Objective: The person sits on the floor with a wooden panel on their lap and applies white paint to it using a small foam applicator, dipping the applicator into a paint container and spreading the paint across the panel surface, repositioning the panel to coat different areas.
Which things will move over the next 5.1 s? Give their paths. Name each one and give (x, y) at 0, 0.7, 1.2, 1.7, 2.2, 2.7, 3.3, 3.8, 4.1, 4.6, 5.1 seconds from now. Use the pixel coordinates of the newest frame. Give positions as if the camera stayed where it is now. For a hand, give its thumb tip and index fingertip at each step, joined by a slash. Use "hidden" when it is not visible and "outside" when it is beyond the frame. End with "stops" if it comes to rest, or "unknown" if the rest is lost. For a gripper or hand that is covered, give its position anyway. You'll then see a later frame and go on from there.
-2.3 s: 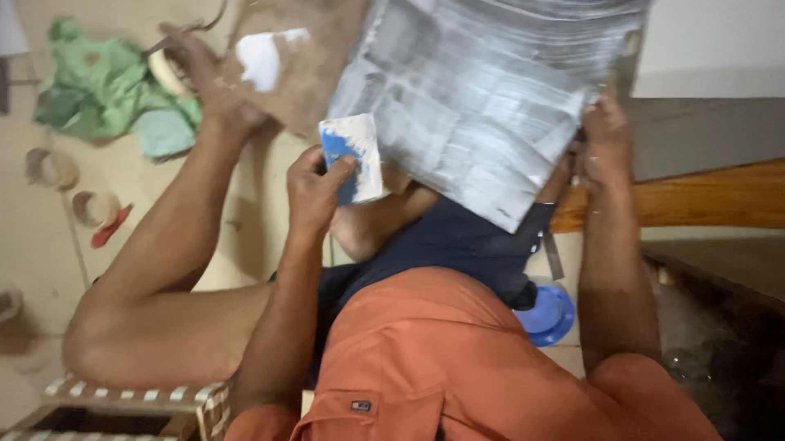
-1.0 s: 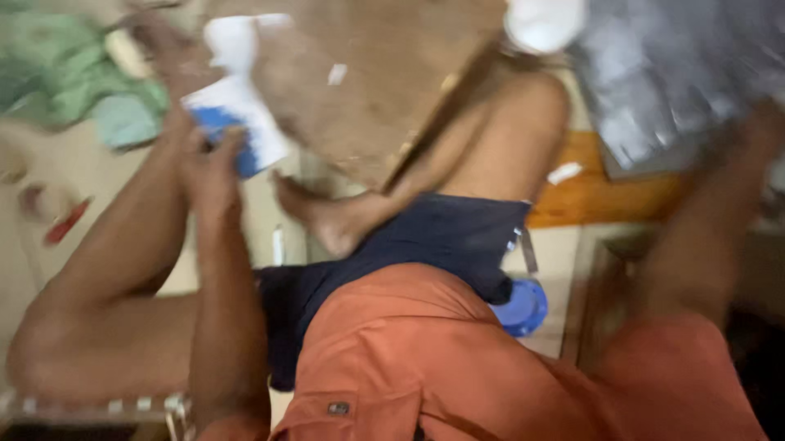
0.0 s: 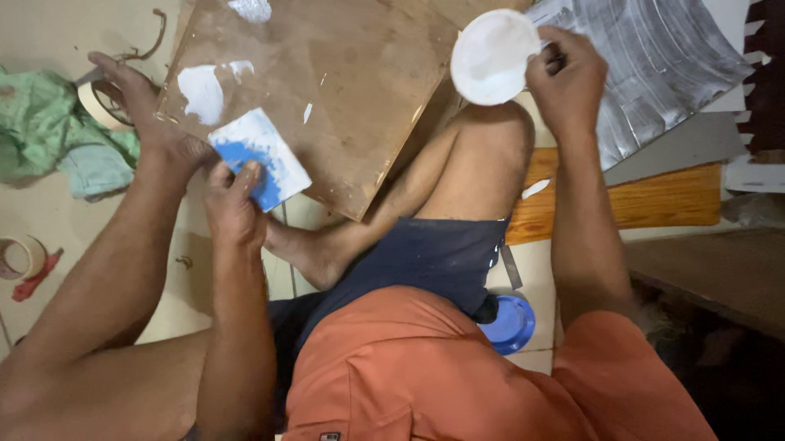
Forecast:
blue plastic paint spreader: (260, 159) (297, 156) (323, 130) (344, 100) (373, 105) (390, 84) (415, 83) (402, 90) (376, 100) (263, 86) (329, 185)
small white paint tub: (497, 58) (418, 86) (392, 94) (392, 76) (398, 85) (411, 68) (421, 74) (419, 85) (415, 76) (431, 54) (432, 51)
left hand: (255, 165)/(251, 153) (298, 170)/(295, 153) (312, 144)/(302, 132) (339, 118)/(323, 89) (368, 114)/(365, 85) (378, 110)/(378, 98) (397, 96)/(394, 94) (391, 102)/(388, 92) (364, 107)/(365, 104) (259, 120)/(256, 111) (316, 221)/(320, 206)
right hand: (535, 59)/(541, 34) (428, 74)/(431, 52) (384, 86)/(391, 56) (382, 52)/(384, 37) (413, 117)/(394, 41) (400, 111)/(411, 37) (405, 117)/(417, 40) (401, 114)/(413, 52) (403, 120)/(414, 47) (414, 106)/(427, 39) (414, 104)/(434, 34)

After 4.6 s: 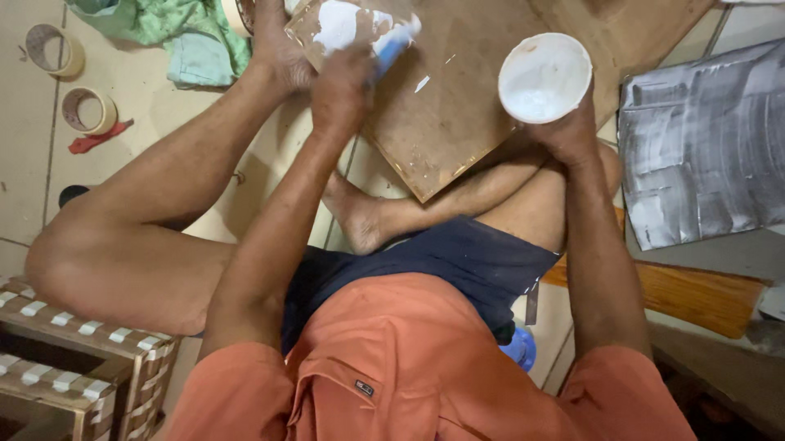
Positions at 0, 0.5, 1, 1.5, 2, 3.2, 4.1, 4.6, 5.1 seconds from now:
blue plastic paint spreader: (392, 47) (409, 161) (366, 70) (463, 59) (443, 145) (501, 119) (471, 122) (436, 39) (456, 61)
small white paint tub: (545, 80) (545, 76) (546, 76) (587, 66) (570, 60) (508, 113) (511, 108) (547, 69) (569, 57)
left hand: (373, 76)/(376, 66) (383, 189)/(393, 177) (360, 94)/(348, 59) (444, 97)/(454, 75) (414, 180)/(425, 161) (480, 127)/(491, 120) (449, 124)/(456, 124) (422, 52)/(414, 45) (458, 97)/(457, 89)
right hand: (518, 119)/(558, 63) (516, 118)/(565, 61) (514, 116)/(562, 67) (546, 96)/(582, 63) (537, 93)/(580, 54) (498, 140)/(539, 83) (496, 134)/(543, 83) (520, 111)/(587, 55) (530, 102)/(591, 49)

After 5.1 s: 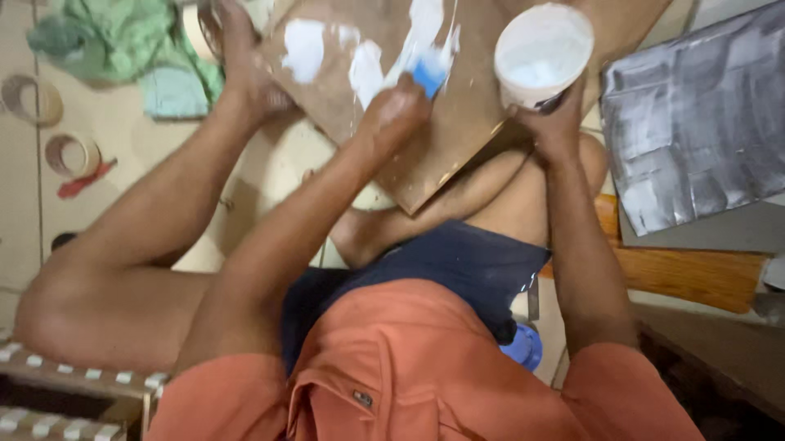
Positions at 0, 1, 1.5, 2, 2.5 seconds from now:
blue plastic paint spreader: (429, 71) (304, 153) (315, 123) (318, 112) (370, 110)
small white paint tub: (543, 56) (541, 76) (571, 53) (597, 33) hidden
left hand: (435, 106)/(434, 99) (292, 162)/(280, 146) (313, 150)/(302, 116) (312, 131)/(306, 116) (361, 134)/(364, 109)
right hand: (508, 104)/(564, 46) (520, 120)/(571, 57) unknown

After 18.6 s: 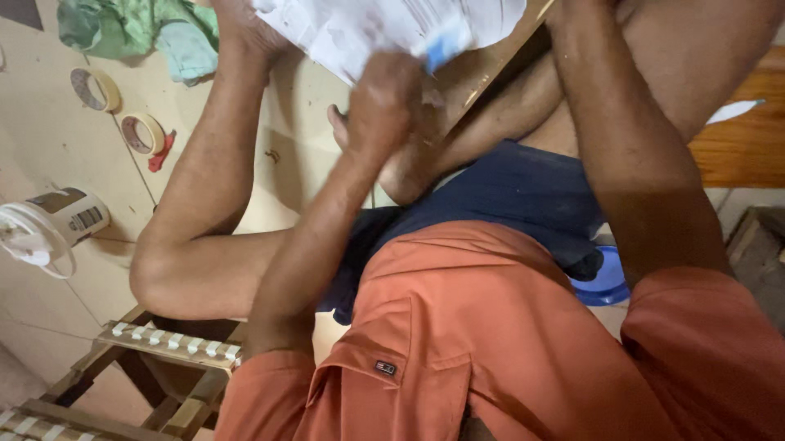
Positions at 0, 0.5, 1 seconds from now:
blue plastic paint spreader: (444, 44) (406, 59) outside
left hand: (407, 89)/(417, 67) (391, 95)/(393, 78) outside

